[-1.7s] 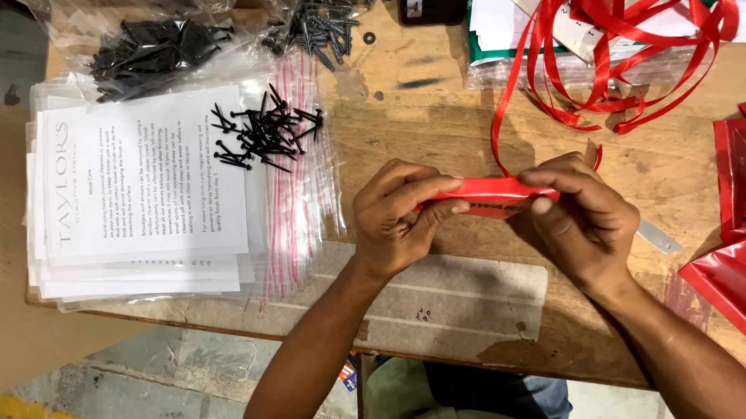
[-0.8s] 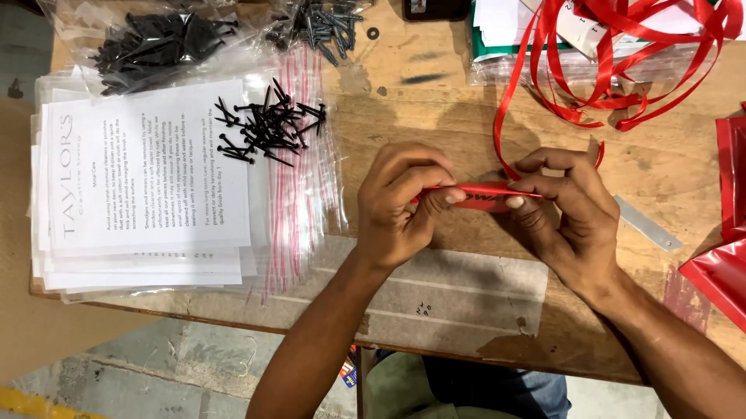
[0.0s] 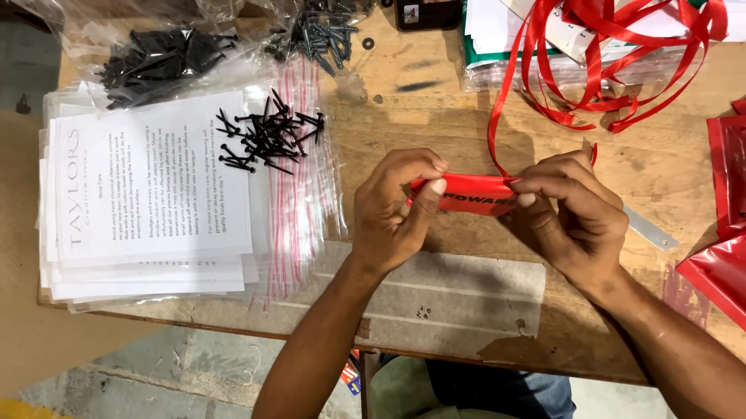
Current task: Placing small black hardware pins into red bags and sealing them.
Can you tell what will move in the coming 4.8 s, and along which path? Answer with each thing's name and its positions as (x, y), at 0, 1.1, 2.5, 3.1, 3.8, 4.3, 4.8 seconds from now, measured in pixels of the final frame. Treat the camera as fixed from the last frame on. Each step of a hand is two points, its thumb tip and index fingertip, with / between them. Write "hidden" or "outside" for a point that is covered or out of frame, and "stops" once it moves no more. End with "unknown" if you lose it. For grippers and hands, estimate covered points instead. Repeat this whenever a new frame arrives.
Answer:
red plastic bag printed HARDWARE: (473, 193) (477, 192) (480, 191) (481, 191) (482, 204) (490, 194) (487, 195)
left hand: (444, 183)/(437, 171) (458, 190)/(444, 176) (448, 183)/(446, 166) (444, 178)/(455, 156) (476, 227)/(478, 185) (483, 225)/(480, 202) (475, 212)/(462, 173)
right hand: (521, 194)/(521, 183) (509, 196)/(516, 181) (520, 188)/(524, 177) (506, 196)/(506, 186) (523, 208)/(532, 194) (530, 183)/(515, 179) (522, 191)/(517, 184)

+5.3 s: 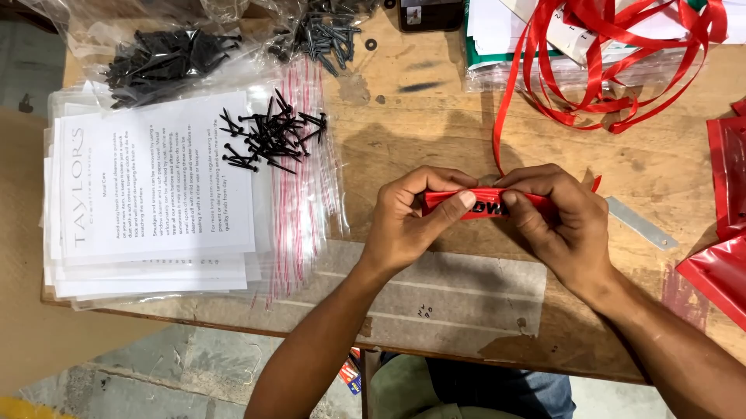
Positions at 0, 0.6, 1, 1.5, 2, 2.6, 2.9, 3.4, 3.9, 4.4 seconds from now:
left hand: (466, 201)/(465, 192) (466, 203)/(454, 209) (473, 209)/(444, 218) (478, 213)/(479, 193) (476, 212)/(476, 191) (474, 210)/(475, 189) (484, 227)/(483, 191) (479, 213)/(481, 196) (484, 221)/(482, 204) (477, 212)/(438, 231)
right hand: (511, 201)/(513, 191) (510, 199)/(511, 190) (512, 201)/(510, 191) (518, 197)/(525, 192) (501, 216)/(500, 186) (500, 218)/(507, 206) (502, 214)/(505, 198) (499, 217)/(499, 199) stops

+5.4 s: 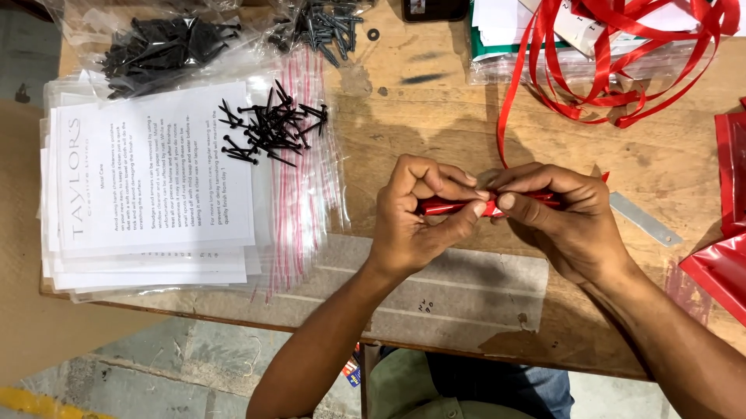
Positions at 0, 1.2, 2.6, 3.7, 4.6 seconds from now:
red plastic bag printed HARDWARE: (491, 205) (492, 188) (487, 198) (484, 199) (482, 203)
left hand: (478, 206)/(445, 183) (456, 191)/(444, 199) (474, 204)/(476, 181) (472, 207)/(476, 184) (472, 207)/(474, 188)
right hand: (510, 203)/(503, 193) (517, 194)/(515, 181) (500, 213)/(495, 195) (495, 217)/(490, 200) (491, 214)/(487, 195)

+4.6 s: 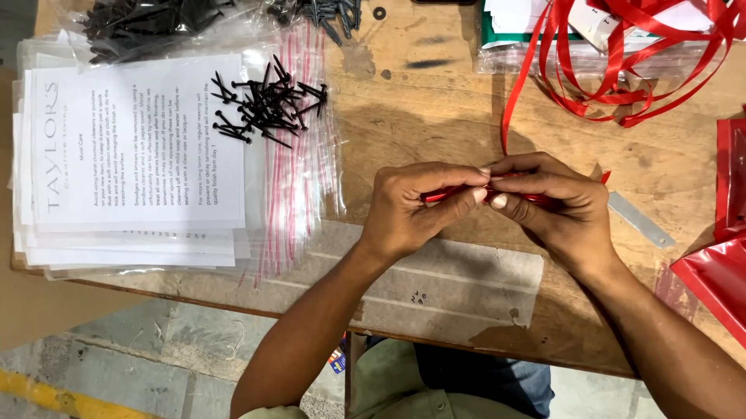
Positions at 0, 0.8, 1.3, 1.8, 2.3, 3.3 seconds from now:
right hand: (496, 204)/(493, 185) (497, 202)/(494, 183) (506, 199)/(500, 177) (512, 196)/(503, 180) (502, 202)/(499, 180) (508, 199)/(504, 181)

